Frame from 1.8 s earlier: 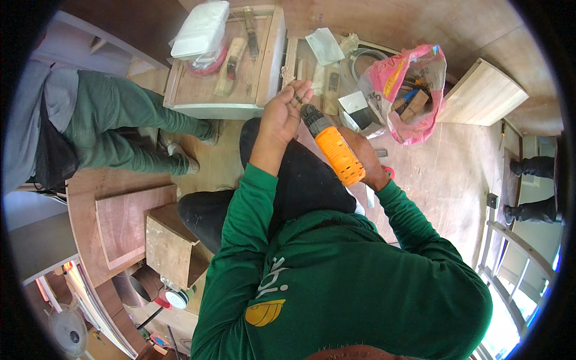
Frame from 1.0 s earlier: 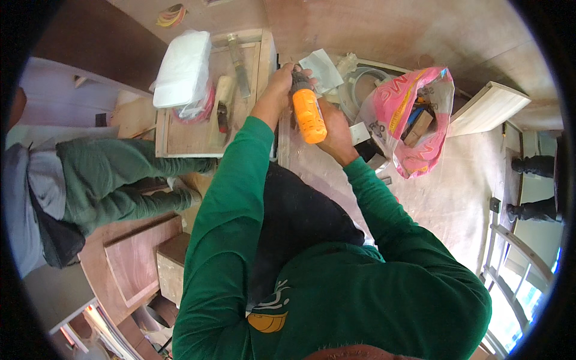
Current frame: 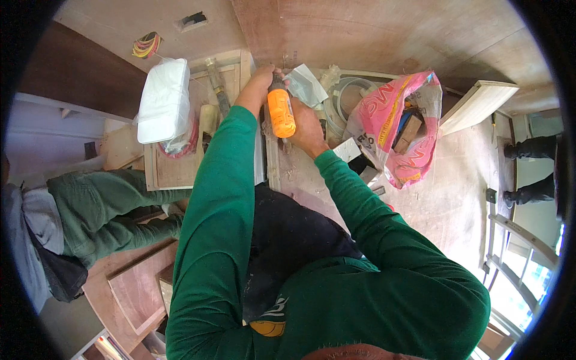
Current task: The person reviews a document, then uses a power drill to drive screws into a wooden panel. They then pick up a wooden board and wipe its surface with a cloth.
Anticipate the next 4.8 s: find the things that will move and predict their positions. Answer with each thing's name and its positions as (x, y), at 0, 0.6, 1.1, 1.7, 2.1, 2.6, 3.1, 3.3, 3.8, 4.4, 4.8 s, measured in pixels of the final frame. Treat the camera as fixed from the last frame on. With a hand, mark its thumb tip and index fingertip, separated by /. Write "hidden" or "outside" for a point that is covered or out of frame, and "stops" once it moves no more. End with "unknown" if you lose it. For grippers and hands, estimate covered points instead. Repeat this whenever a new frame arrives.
orange cordless drill: (281, 110) (279, 105) (278, 105) (282, 104) (299, 125) (295, 119) (295, 116) (293, 115) (288, 117) stops
left hand: (273, 62)/(278, 71) (295, 107)/(290, 107) (292, 104)/(288, 105) (293, 99)/(290, 105) (269, 69)/(274, 76) (272, 67)/(278, 69) stops
right hand: (279, 120)/(290, 106) (279, 124)/(288, 107) (276, 124)/(283, 108) (281, 121)/(290, 105) (307, 129)/(312, 118) (304, 120)/(307, 109) (304, 116)/(307, 105) (303, 116)/(305, 104) (298, 116)/(302, 107) stops

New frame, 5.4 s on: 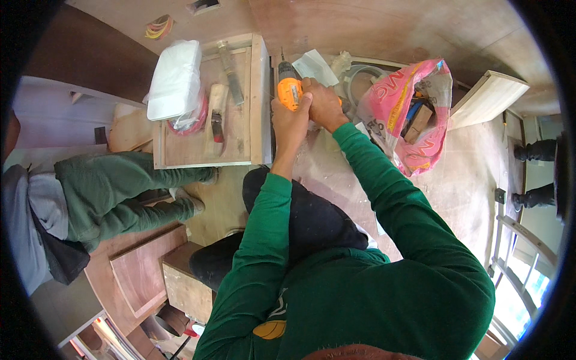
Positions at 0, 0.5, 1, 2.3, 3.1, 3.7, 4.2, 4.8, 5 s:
orange cordless drill: (289, 90) (289, 87) (286, 81) (338, 165) (363, 203) (371, 208) stops
left hand: (308, 96)/(287, 100) (303, 92)/(285, 98) (300, 84)/(284, 92) (326, 177)/(321, 164) (298, 69)/(263, 38) unknown
right hand: (305, 100)/(307, 87) (303, 96)/(308, 87) (301, 91)/(304, 81) (351, 162)/(355, 153) (373, 196)/(373, 189) (405, 179)/(406, 178) (449, 181)/(451, 181) (441, 177)/(445, 182) (438, 179)/(444, 184)

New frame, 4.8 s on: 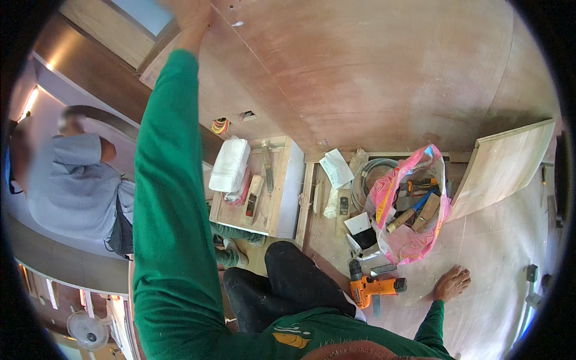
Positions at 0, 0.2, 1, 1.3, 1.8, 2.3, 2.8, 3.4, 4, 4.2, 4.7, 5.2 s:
left hand: outside outside (219, 3)/outside outside outside (164, 20)/(170, 9) (253, 269)/(261, 269) (273, 279)/(272, 276) (266, 280)/(266, 278) (266, 281)/(266, 278) (265, 279)/(266, 279) (266, 274)/(266, 276)
right hand: (460, 267)/(467, 271) (458, 268)/(466, 274) (458, 267)/(467, 272) (460, 266)/(468, 271) (459, 268)/(467, 273) (458, 265)/(466, 270) (463, 264)/(474, 263) (458, 234)/(472, 218) (284, 295)/(282, 286) (284, 294)/(282, 287) (281, 253)/(275, 239) (220, 44)/(192, 32)

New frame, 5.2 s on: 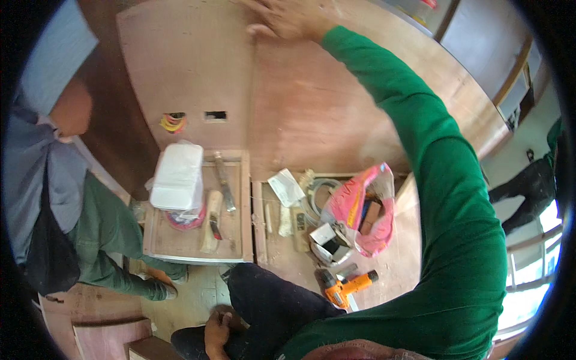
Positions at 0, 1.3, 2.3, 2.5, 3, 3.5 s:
right hand: (251, 23)/outside outside (265, 285)/(264, 262) (297, 188)/(309, 161) outside outside

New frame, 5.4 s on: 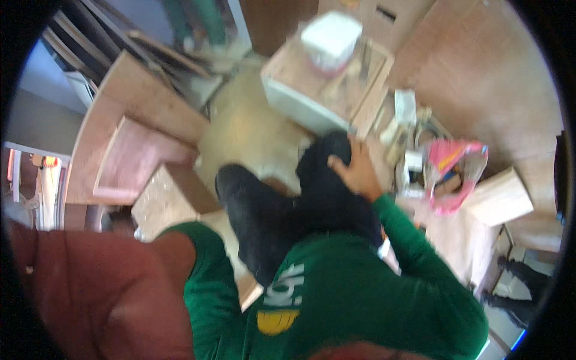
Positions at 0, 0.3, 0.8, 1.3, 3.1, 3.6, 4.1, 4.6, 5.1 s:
light plywood board: (496, 197) (496, 197) (496, 197) (496, 197) (513, 243) (513, 197) (496, 119) (479, 107) (455, 79)

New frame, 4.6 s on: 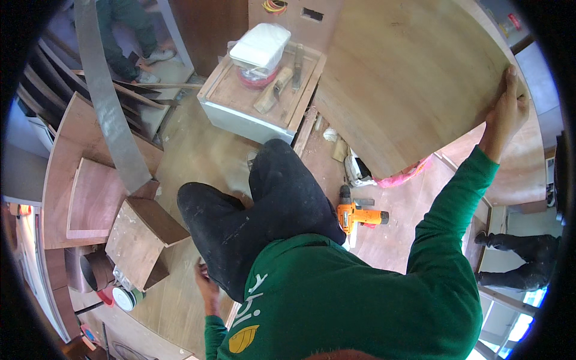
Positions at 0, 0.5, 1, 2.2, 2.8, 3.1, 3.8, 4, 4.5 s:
light plywood board: (409, 81) (382, 64) (392, 68) (297, 81) (318, 25) (342, 34) (234, 30) (225, 29) (217, 19)
left hand: (210, 267)/(201, 257) (239, 287)/(230, 281) (236, 281)/(232, 278) (303, 150)/(276, 129) (253, 123)/(226, 98) (214, 19)/(207, 7) (109, 42)/(114, 36) (103, 50)/(108, 47) (95, 67)/(102, 60)
right hand: (511, 68)/(506, 71) (485, 0)/outside (503, 31)/(500, 23) (305, 54)/(303, 57) outside outside (354, 53)/(344, 53) (333, 93)/(331, 92) (328, 100)/(325, 99)

